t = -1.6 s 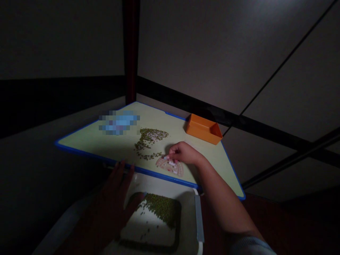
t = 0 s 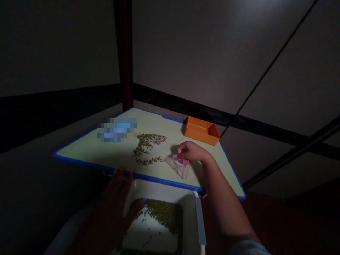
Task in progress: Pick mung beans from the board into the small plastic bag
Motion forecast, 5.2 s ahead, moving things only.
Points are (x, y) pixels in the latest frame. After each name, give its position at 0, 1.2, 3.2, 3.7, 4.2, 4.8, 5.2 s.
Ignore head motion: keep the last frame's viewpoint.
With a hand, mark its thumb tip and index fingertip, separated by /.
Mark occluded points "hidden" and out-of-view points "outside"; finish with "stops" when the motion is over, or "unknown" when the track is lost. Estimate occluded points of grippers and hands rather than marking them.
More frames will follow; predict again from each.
pink translucent plastic protractor: (177, 166) (177, 165) (173, 167) (175, 163) (175, 157) (172, 156) (179, 148)
right hand: (177, 158)/(180, 160) (176, 158)/(178, 161) (172, 159)/(176, 162) (173, 157)/(177, 159) (175, 150)/(179, 153) (172, 148)/(175, 151) (183, 140)/(184, 144)

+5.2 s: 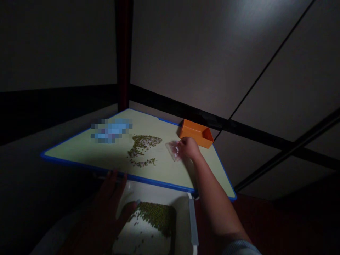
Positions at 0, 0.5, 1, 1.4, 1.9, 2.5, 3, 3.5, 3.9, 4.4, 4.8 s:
pink translucent plastic protractor: (174, 150) (169, 155) (156, 151) (119, 147) (118, 155) (132, 160) (143, 161) (136, 150) (136, 167) (146, 166) (165, 150)
right hand: (178, 142)/(179, 147) (170, 148)/(171, 151) (158, 144)/(159, 147) (113, 142)/(119, 142) (113, 149)/(113, 147) (130, 154)/(126, 152) (141, 155)/(138, 153) (134, 146)/(136, 143) (133, 156)/(139, 159) (144, 156)/(149, 158) (166, 143)/(169, 147)

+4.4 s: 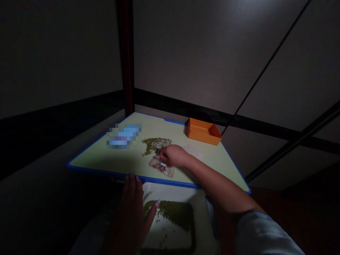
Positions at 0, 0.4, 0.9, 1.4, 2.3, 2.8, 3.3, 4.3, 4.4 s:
pink translucent plastic protractor: (161, 166) (177, 150) (176, 159) (180, 161) (191, 167) (189, 170) (188, 176) (187, 167) (186, 169)
right hand: (158, 158)/(163, 159) (177, 143)/(179, 147) (174, 152)/(176, 153) (177, 153)/(180, 155) (188, 161)/(191, 164) (184, 165)/(189, 166) (183, 170)/(189, 170) (184, 161)/(188, 164) (183, 162)/(187, 165)

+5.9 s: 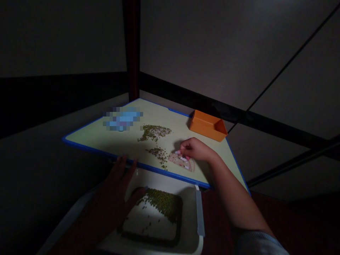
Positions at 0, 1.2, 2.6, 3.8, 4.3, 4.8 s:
pink translucent plastic protractor: (182, 161) (179, 165) (179, 163) (179, 165) (179, 164) (177, 167)
right hand: (178, 153)/(183, 157) (174, 159)/(180, 162) (176, 155)/(181, 159) (175, 158)/(181, 162) (176, 157)/(181, 161) (173, 160)/(180, 163)

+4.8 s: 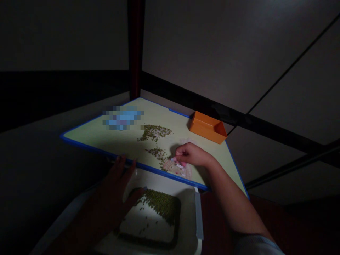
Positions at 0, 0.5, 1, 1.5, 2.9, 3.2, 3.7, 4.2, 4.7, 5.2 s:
pink translucent plastic protractor: (176, 168) (177, 168) (178, 165) (178, 166) (176, 166) (175, 163) (172, 166) (172, 164) stops
right hand: (173, 161)/(180, 164) (172, 162)/(179, 165) (176, 157)/(181, 161) (174, 158)/(179, 163) (173, 157)/(179, 162) (172, 155)/(178, 159) (167, 158)/(174, 162) stops

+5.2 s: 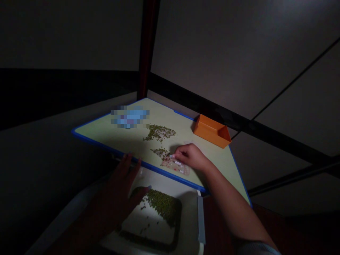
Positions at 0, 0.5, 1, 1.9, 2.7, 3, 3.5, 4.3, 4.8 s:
pink translucent plastic protractor: (175, 164) (177, 162) (184, 155) (174, 150) (184, 162) (188, 162) (185, 169) (186, 166) (188, 166)
right hand: (172, 156)/(178, 161) (173, 153)/(179, 158) (182, 147)/(186, 152) (175, 143)/(176, 147) (179, 154)/(184, 157) (185, 155)/(190, 158) (181, 163)/(187, 165) (183, 158)/(188, 162) (186, 159)/(189, 162)

